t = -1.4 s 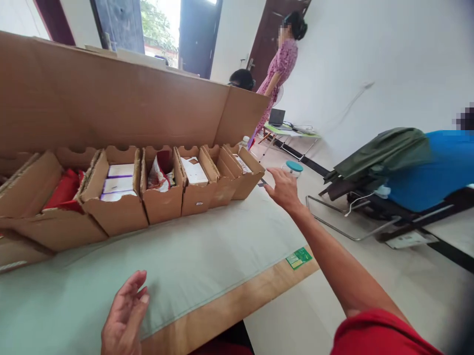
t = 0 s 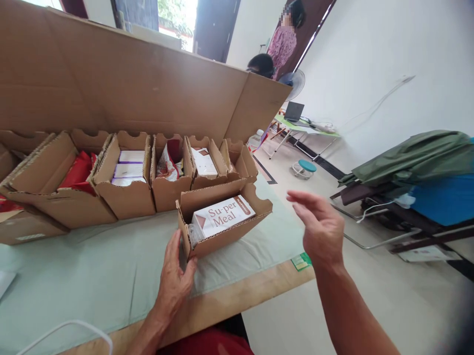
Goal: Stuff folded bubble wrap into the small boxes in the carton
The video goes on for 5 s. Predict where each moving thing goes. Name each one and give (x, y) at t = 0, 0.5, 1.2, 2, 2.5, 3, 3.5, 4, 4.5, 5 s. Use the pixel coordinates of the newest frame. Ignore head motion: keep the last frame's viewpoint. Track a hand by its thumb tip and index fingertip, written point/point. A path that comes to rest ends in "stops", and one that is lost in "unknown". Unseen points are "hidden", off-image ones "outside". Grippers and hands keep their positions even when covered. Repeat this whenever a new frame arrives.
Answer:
small cardboard box with Super Meal pack: (222, 218) (195, 211) (196, 209) (198, 205) (201, 206) (200, 206) (210, 189) (192, 193) (214, 220) (246, 226)
left hand: (190, 255)/(180, 231) (171, 236)/(166, 226) (175, 238)/(167, 232) (174, 237)/(170, 229) (116, 234)/(108, 220) (177, 234)/(169, 220) (165, 223)/(154, 202) (156, 239)/(144, 218) (189, 269)/(175, 246) (231, 311)/(222, 265)
right hand: (292, 204)/(289, 194) (233, 234)/(226, 219) (238, 189)/(232, 179) (224, 220)/(223, 214) (229, 226)/(231, 210) (217, 224)/(219, 216) (232, 217)/(232, 211) (231, 222)/(230, 217) (243, 234)/(236, 223) (272, 222)/(272, 210)

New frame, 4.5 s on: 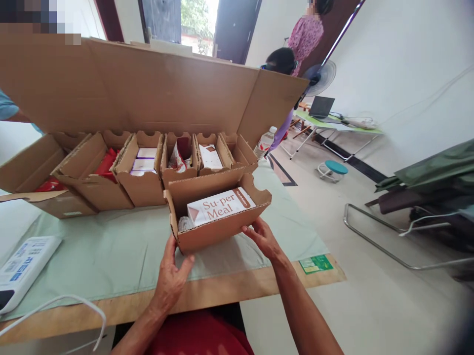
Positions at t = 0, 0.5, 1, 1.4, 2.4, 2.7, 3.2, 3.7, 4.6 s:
small cardboard box with Super Meal pack: (217, 211) (249, 220) (255, 218) (270, 217) (287, 202) (273, 176) (262, 164) stops
small cardboard box with red snack bag: (241, 154) (241, 154) (241, 154) (241, 154) (241, 154) (241, 154) (241, 154) (239, 161) (260, 247)
left hand: (190, 251)/(180, 231) (228, 297)/(222, 253) (233, 294)/(238, 265) (237, 290)/(244, 266) (263, 247)/(261, 218) (242, 252)/(244, 227) (217, 259)/(221, 244) (197, 247)/(199, 239) (211, 246)/(208, 221)
right hand: (243, 225)/(239, 216) (275, 217)/(278, 207) (263, 252)/(268, 244) (288, 240)/(291, 250) (315, 221)/(311, 222) (291, 182)/(288, 182) (278, 171)/(279, 172) (246, 175)/(240, 167) (307, 261)/(298, 250)

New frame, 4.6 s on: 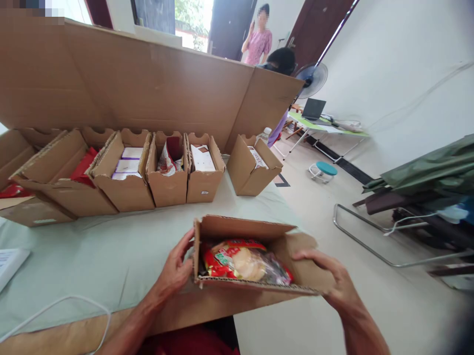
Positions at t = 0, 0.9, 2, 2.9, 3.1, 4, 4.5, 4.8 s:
small cardboard box with red snack bag: (252, 261) (177, 202) (171, 201) stops
bubble wrap sheet: hidden hidden outside (82, 271) (159, 289) (192, 284) (183, 282) (183, 281)
left hand: (200, 257)/(197, 228) (152, 232)/(146, 218) (131, 273)/(133, 252) (6, 302)/(69, 263) (89, 275)/(106, 263) (147, 275)/(152, 257) (149, 299)/(155, 275) (152, 339)/(172, 294)
right hand: (301, 273)/(292, 260) (204, 223)/(208, 215) outside (135, 256)/(134, 265) (193, 243)/(195, 251) (217, 241)/(217, 229) (219, 288)/(213, 258) (225, 314)/(210, 292)

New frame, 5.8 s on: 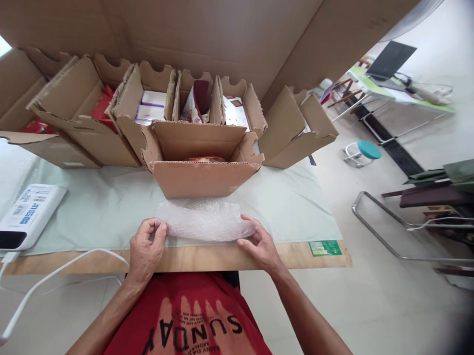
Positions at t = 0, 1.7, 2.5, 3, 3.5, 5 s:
bubble wrap sheet: (204, 221) (201, 222) (202, 223) (196, 223) (199, 223) (217, 267)
left hand: (164, 223)/(162, 225) (170, 222)/(160, 203) (170, 223)/(164, 205) (147, 207)/(135, 190) (183, 233)/(195, 224) (192, 231)/(206, 225)

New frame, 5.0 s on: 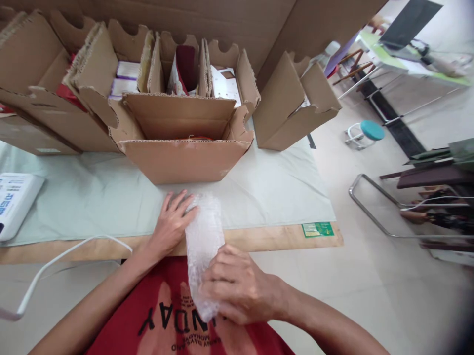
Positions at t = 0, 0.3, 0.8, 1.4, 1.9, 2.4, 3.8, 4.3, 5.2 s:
bubble wrap sheet: (205, 251) (198, 230) (202, 221) (204, 218) (203, 227) (210, 232) (198, 220) (201, 221) (201, 208)
left hand: (182, 217)/(197, 210) (169, 260)/(193, 242) (184, 237)/(186, 228) (182, 237)/(187, 235) (183, 245)/(190, 246) (188, 244)/(197, 244) (186, 244)/(195, 244) (185, 239)/(190, 242) (187, 224)/(185, 209)
right hand: (207, 291)/(203, 292) (191, 270)/(185, 271) (207, 243)/(206, 223) (218, 235)/(216, 223) (211, 214)/(211, 196) (221, 224)/(214, 213) (199, 205)/(197, 198) (210, 216)/(209, 196) (203, 229)/(196, 223)

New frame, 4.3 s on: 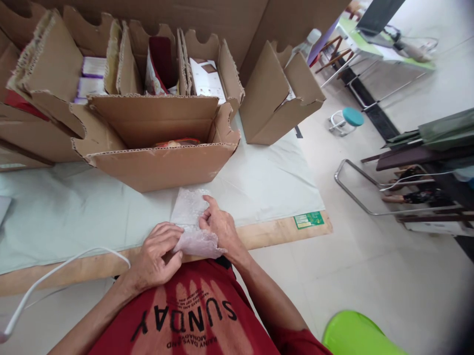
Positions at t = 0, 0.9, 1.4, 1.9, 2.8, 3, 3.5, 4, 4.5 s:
bubble wrap sheet: (194, 226) (193, 213) (191, 209) (185, 217) (203, 207) (252, 119) (137, 121) (130, 149) (127, 139)
left hand: (179, 248)/(184, 251) (179, 231)/(176, 216) (181, 215)/(184, 211) (185, 222)/(184, 213) (178, 220)/(178, 197) (141, 185)/(91, 136) (127, 182)/(136, 160) (127, 179)/(133, 155) (132, 173)/(71, 145)
right hand: (204, 219)/(201, 198) (197, 234)/(190, 229) (197, 229)/(192, 220) (195, 222)/(189, 222) (218, 210)/(197, 206) (258, 127)/(261, 116) (158, 117)/(142, 117) (141, 151)/(133, 150) (254, 123)/(249, 121)

